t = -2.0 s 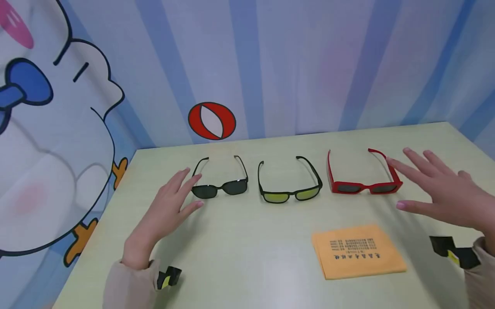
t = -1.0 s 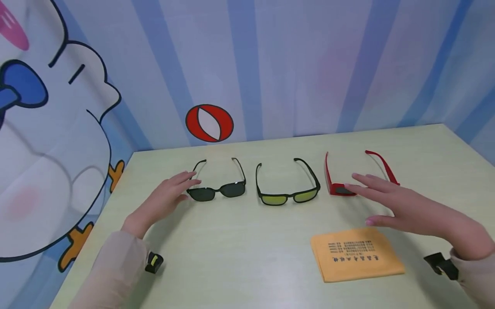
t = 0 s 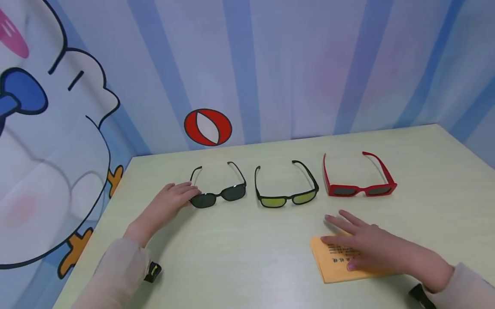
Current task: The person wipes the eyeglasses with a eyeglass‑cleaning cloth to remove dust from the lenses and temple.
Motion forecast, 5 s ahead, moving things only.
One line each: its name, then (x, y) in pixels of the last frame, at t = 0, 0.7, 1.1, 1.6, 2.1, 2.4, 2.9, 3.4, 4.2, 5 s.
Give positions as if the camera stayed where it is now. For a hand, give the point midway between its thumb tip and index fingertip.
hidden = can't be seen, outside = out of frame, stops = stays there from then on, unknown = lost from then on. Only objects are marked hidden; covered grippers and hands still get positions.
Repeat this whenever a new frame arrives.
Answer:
black sunglasses with dark lenses: (219, 195) (221, 197) (222, 198) (218, 188) (216, 173) (228, 167) (275, 160) (322, 161) (328, 165) (300, 151)
orange cleaning cloth: (355, 257) (353, 258) (353, 259) (348, 267) (342, 277) (330, 253) (306, 217) (298, 191) (316, 181) (304, 194)
left hand: (200, 196) (201, 204) (201, 206) (198, 203) (201, 197) (212, 194) (249, 188) (282, 193) (292, 209) (272, 195)
right hand: (325, 247) (328, 258) (329, 263) unknown

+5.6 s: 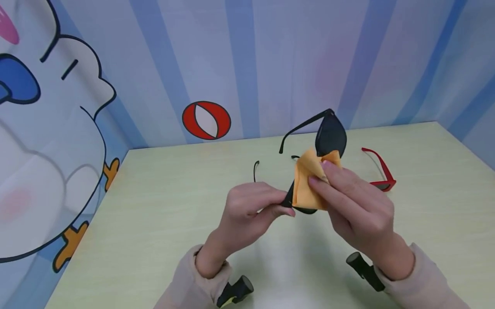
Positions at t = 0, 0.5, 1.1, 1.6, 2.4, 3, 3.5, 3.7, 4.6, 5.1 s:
black sunglasses with dark lenses: (317, 160) (317, 160) (306, 147) (315, 156) (312, 158) (303, 152) (317, 163) (317, 164) (315, 165) (311, 158)
orange cleaning cloth: (316, 179) (308, 184) (292, 197) (310, 188) (297, 198) (302, 192) (308, 183) (306, 183) (308, 178) (296, 189)
left hand: (292, 205) (294, 204) (278, 188) (280, 197) (277, 191) (268, 186) (284, 196) (287, 197) (292, 197) (285, 193)
right hand: (308, 186) (302, 190) (288, 211) (307, 194) (289, 211) (297, 201) (307, 188) (306, 187) (302, 185) (293, 198)

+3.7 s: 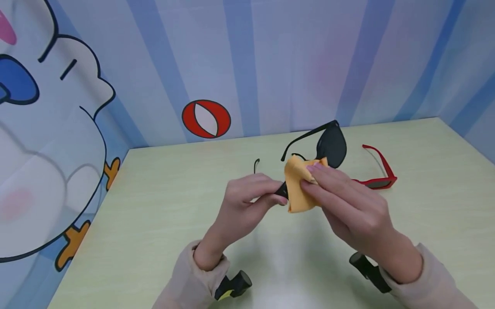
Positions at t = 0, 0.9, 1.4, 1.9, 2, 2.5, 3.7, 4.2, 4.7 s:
black sunglasses with dark lenses: (316, 163) (314, 164) (309, 157) (303, 149) (301, 147) (300, 144) (316, 159) (302, 148) (304, 153)
orange cleaning cloth: (304, 183) (305, 178) (294, 189) (295, 188) (295, 187) (304, 181) (295, 196) (295, 192) (322, 168)
left hand: (285, 196) (290, 196) (284, 192) (279, 186) (276, 184) (273, 185) (284, 194) (274, 191) (277, 194)
right hand: (304, 187) (300, 185) (291, 198) (291, 196) (292, 196) (304, 186) (289, 206) (295, 199) (325, 170)

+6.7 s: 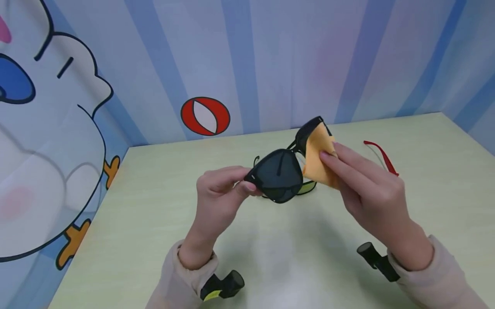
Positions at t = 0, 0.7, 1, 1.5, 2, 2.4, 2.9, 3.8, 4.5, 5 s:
black sunglasses with dark lenses: (295, 149) (312, 163) (317, 168) (308, 166) (310, 170) (313, 173) (315, 174) (291, 153) (307, 172) (303, 172)
orange cleaning cloth: (322, 157) (337, 148) (334, 150) (320, 162) (322, 162) (333, 151) (328, 155) (320, 160) (334, 149) (313, 169)
left hand: (259, 181) (272, 195) (276, 199) (273, 192) (278, 201) (277, 204) (280, 205) (259, 192) (268, 206) (270, 202)
right hand: (319, 163) (335, 155) (333, 158) (318, 169) (318, 167) (331, 159) (325, 161) (317, 167) (332, 157) (310, 176)

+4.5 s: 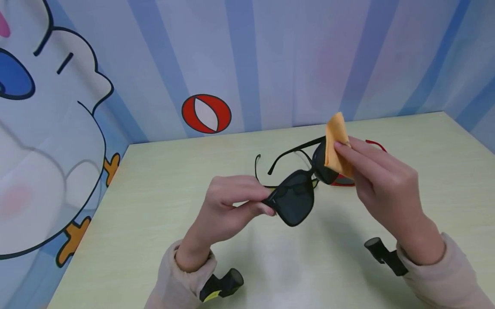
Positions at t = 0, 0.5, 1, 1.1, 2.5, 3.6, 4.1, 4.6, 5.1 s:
black sunglasses with dark lenses: (311, 171) (307, 171) (292, 156) (291, 155) (301, 157) (315, 174) (316, 177) (315, 177) (311, 173)
orange cleaning cloth: (338, 148) (317, 168) (311, 173) (312, 172) (319, 167) (335, 152) (323, 165) (324, 162) (338, 150)
left hand: (272, 205) (274, 201) (258, 191) (256, 191) (267, 195) (272, 207) (281, 210) (279, 209) (270, 207)
right hand: (336, 156) (314, 175) (310, 180) (311, 178) (315, 175) (333, 158) (320, 170) (323, 167) (333, 156)

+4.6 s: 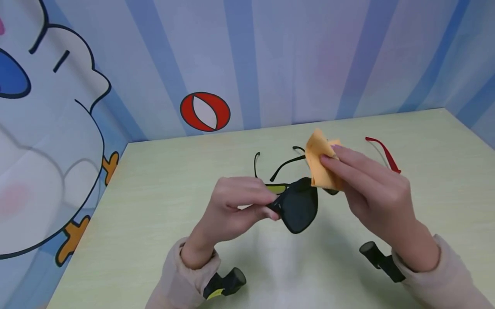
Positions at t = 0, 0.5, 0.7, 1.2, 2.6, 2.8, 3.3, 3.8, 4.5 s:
black sunglasses with dark lenses: (314, 177) (310, 173) (305, 167) (291, 154) (291, 154) (285, 152) (302, 167) (304, 167) hidden
orange cleaning cloth: (323, 161) (337, 149) (324, 159) (323, 162) (314, 169) (319, 165) (333, 152) (320, 165) hidden
left hand: (277, 209) (268, 207) (265, 202) (252, 193) (254, 195) (247, 193) (259, 202) (263, 200) unknown
right hand: (322, 166) (333, 155) (321, 166) (322, 167) (313, 177) (318, 171) (331, 158) (317, 171) unknown

